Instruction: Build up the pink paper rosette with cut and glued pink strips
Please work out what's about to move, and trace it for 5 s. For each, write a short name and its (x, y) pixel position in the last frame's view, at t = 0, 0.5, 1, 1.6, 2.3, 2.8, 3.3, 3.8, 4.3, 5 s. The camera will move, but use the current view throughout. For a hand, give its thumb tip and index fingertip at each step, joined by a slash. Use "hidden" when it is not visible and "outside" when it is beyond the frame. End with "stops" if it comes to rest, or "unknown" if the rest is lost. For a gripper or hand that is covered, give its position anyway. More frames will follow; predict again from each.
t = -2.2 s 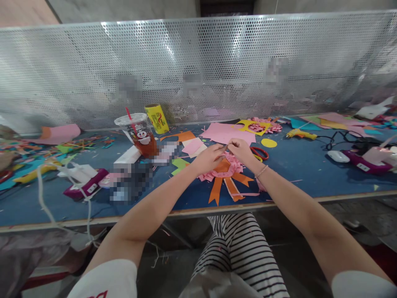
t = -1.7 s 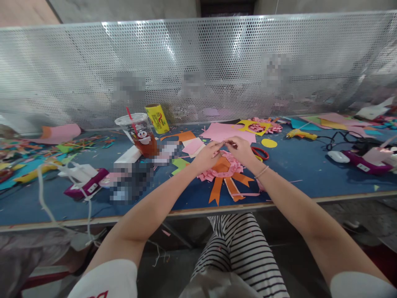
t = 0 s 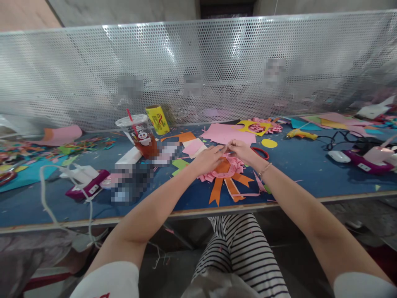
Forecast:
left hand: (223, 160)/(228, 149) (223, 161)/(227, 150) (227, 160)/(231, 146) (229, 157)/(233, 142) (226, 153)/(228, 144) (227, 153)/(229, 145) (227, 156)/(230, 151) (226, 154)/(230, 148) (227, 153)/(230, 144) (224, 147)/(229, 146)

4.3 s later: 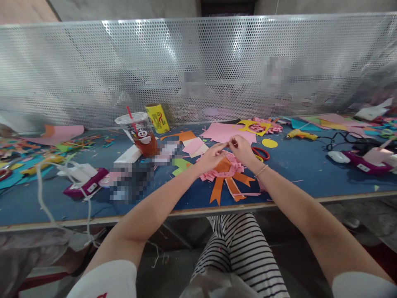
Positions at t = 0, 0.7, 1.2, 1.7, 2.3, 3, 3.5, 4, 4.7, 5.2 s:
small pink paper strip: (228, 143) (228, 144) (230, 143) (219, 146) (222, 148) (227, 144) stops
left hand: (228, 152)/(231, 144) (226, 146)/(231, 146) (223, 145)/(231, 143) (223, 147)/(218, 149) (222, 148)/(222, 150) (223, 158)/(229, 147) (224, 159)/(229, 147) (226, 159)/(230, 150) (226, 160)/(230, 150) (225, 159)/(229, 147)
right hand: (231, 144)/(230, 144) (231, 145)/(229, 146) (232, 143)/(231, 144) (231, 143)/(231, 143) (225, 149)/(223, 150) (229, 145)/(227, 145) (229, 145)/(228, 149) (232, 149)/(231, 150) stops

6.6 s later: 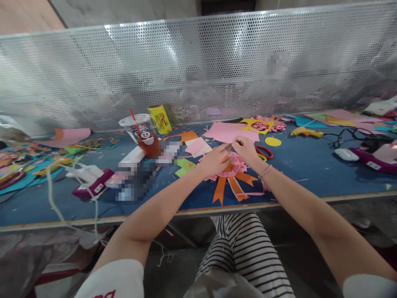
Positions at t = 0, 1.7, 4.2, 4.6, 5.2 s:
pink and orange paper rosette: (225, 168) (223, 167) (218, 163) (218, 163) (218, 166)
left hand: (230, 159)/(234, 150) (214, 152)/(212, 153) (209, 140)/(207, 141) (208, 139)/(208, 142) (210, 145)/(209, 142)

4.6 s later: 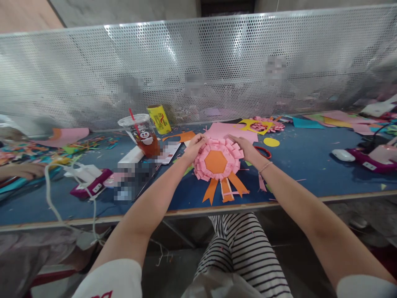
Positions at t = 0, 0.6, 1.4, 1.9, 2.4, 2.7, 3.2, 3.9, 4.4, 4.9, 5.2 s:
red and yellow scissors: (262, 152) (262, 152) (262, 152) (249, 150) (255, 144) (244, 132) (228, 143) stops
left hand: (207, 139)/(207, 142) (209, 145)/(208, 143) (216, 150)/(213, 152) (216, 151)/(215, 152) (215, 145)/(214, 148) (215, 146)/(216, 134) (219, 152)/(217, 132) (218, 150)/(219, 133) (217, 149)/(219, 131) stops

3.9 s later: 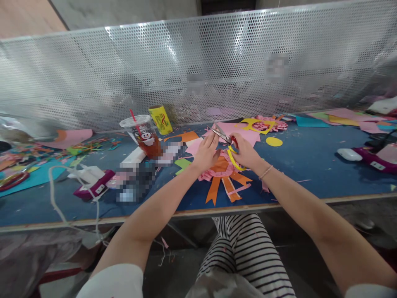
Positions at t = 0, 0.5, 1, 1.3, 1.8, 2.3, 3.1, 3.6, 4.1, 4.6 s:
red and yellow scissors: (231, 143) (231, 143) (231, 142) (232, 142) (233, 142) (234, 141) (233, 142) (236, 142) (233, 140) (253, 147)
left hand: (220, 150)/(221, 133) (219, 149)/(220, 131) (218, 147)/(220, 130) (218, 147)/(220, 131) (218, 147)/(221, 131) (218, 147)/(220, 131) (219, 147)/(221, 129) (219, 147)/(221, 128) (217, 140)/(216, 142) (211, 146)/(211, 147)
right hand: (231, 151)/(229, 138) (232, 152)/(229, 140) (230, 151)/(230, 141) (230, 152)/(230, 140) (230, 152)/(231, 140) (229, 151)/(231, 140) (231, 152)/(229, 141) (228, 151)/(229, 141) (229, 147)/(232, 138) (251, 146)/(255, 145)

